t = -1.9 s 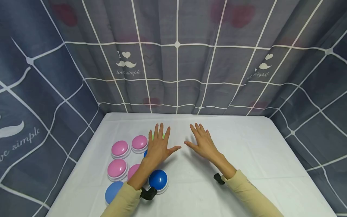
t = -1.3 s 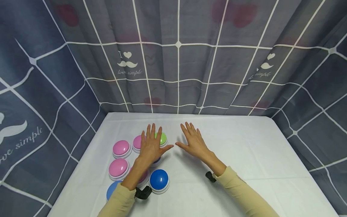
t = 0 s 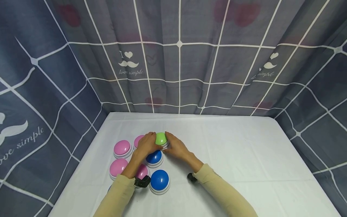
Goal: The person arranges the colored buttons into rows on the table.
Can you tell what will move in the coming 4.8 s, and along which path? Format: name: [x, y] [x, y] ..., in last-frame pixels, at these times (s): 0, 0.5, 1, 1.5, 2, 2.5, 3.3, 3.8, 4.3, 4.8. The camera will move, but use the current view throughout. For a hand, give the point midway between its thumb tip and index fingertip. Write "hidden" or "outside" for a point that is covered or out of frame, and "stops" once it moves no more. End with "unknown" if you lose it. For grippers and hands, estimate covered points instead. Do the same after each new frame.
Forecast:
green button: [160, 139] [161, 139] [166, 138] [171, 138] stops
dark blue button: [154, 158] [154, 158] [154, 158] [154, 158] [154, 158] [154, 158] [155, 156] [162, 143] [183, 133] [192, 135]
left hand: [158, 144] [158, 144] [163, 142] [168, 142] [164, 139] [150, 158] [149, 160] [157, 146] [178, 135] [188, 137]
right hand: [162, 143] [160, 141] [167, 139] [172, 140] [171, 138] [155, 152] [154, 158] [163, 145] [184, 135] [194, 137]

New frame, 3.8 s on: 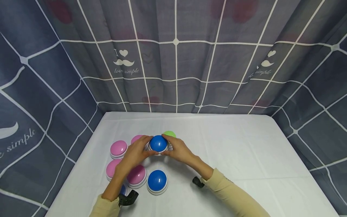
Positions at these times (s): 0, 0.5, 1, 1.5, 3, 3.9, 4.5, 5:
dark blue button: [158, 144] [180, 134] [190, 135] [187, 138] stops
left hand: [154, 146] [175, 135] [186, 136] [183, 141] [175, 145] [158, 180] [155, 184] [155, 184]
right hand: [160, 145] [182, 135] [192, 136] [189, 139] [181, 140] [165, 178] [159, 181] [157, 183]

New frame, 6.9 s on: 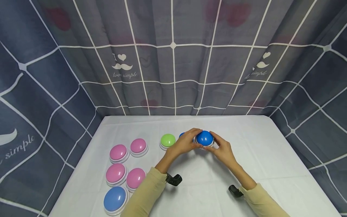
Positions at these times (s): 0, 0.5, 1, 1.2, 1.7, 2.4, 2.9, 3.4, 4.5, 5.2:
pink button: [136, 179] [136, 179] [136, 179] [136, 179] [136, 179] [136, 179] [136, 179] [136, 179] [139, 179] [144, 172]
left hand: [202, 139] [202, 139] [202, 139] [202, 139] [202, 140] [193, 137] [165, 150] [133, 177] [131, 182] [138, 178]
right hand: [207, 141] [205, 140] [206, 140] [206, 140] [206, 141] [196, 138] [176, 147] [154, 162] [139, 181] [144, 176]

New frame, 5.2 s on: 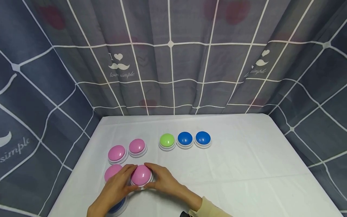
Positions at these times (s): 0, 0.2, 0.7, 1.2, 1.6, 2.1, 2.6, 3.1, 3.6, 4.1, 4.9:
pink button: [142, 175] [147, 170] [171, 157] [196, 147] [214, 141] [222, 141] stops
left hand: [137, 180] [143, 174] [166, 161] [192, 149] [211, 143] [220, 142] [220, 144] [220, 144] [220, 143] [207, 137] [164, 128]
right hand: [143, 178] [148, 172] [172, 159] [198, 149] [217, 143] [226, 143] [226, 143] [226, 143] [225, 142] [213, 139] [174, 135]

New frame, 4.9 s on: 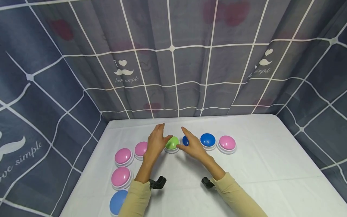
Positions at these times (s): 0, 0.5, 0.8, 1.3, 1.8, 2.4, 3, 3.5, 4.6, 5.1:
pink button: [142, 149] [142, 149] [142, 149] [143, 149] [143, 150] [146, 153] [163, 161] [168, 162] stops
left hand: [167, 130] [143, 135] [135, 146] [139, 152] [140, 153] [144, 157] [161, 164] [167, 165] [169, 163] [165, 162]
right hand: [178, 137] [155, 139] [147, 146] [142, 151] [144, 151] [149, 155] [166, 163] [172, 164] [174, 162] [172, 160]

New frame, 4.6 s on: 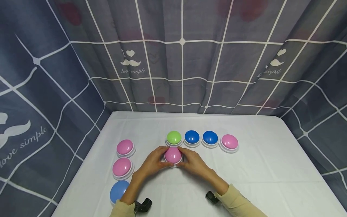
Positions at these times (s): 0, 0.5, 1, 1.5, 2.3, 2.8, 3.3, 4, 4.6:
large light blue button: [120, 192] [120, 192] [120, 192] [120, 192] [121, 190] [134, 178] [168, 161] [192, 155] [194, 155]
left hand: [171, 158] [167, 157] [139, 172] [109, 202] [114, 201] [127, 186] [162, 168] [187, 159] [188, 159]
right hand: [176, 158] [175, 156] [154, 162] [129, 186] [122, 193] [136, 180] [171, 165] [196, 159] [198, 158]

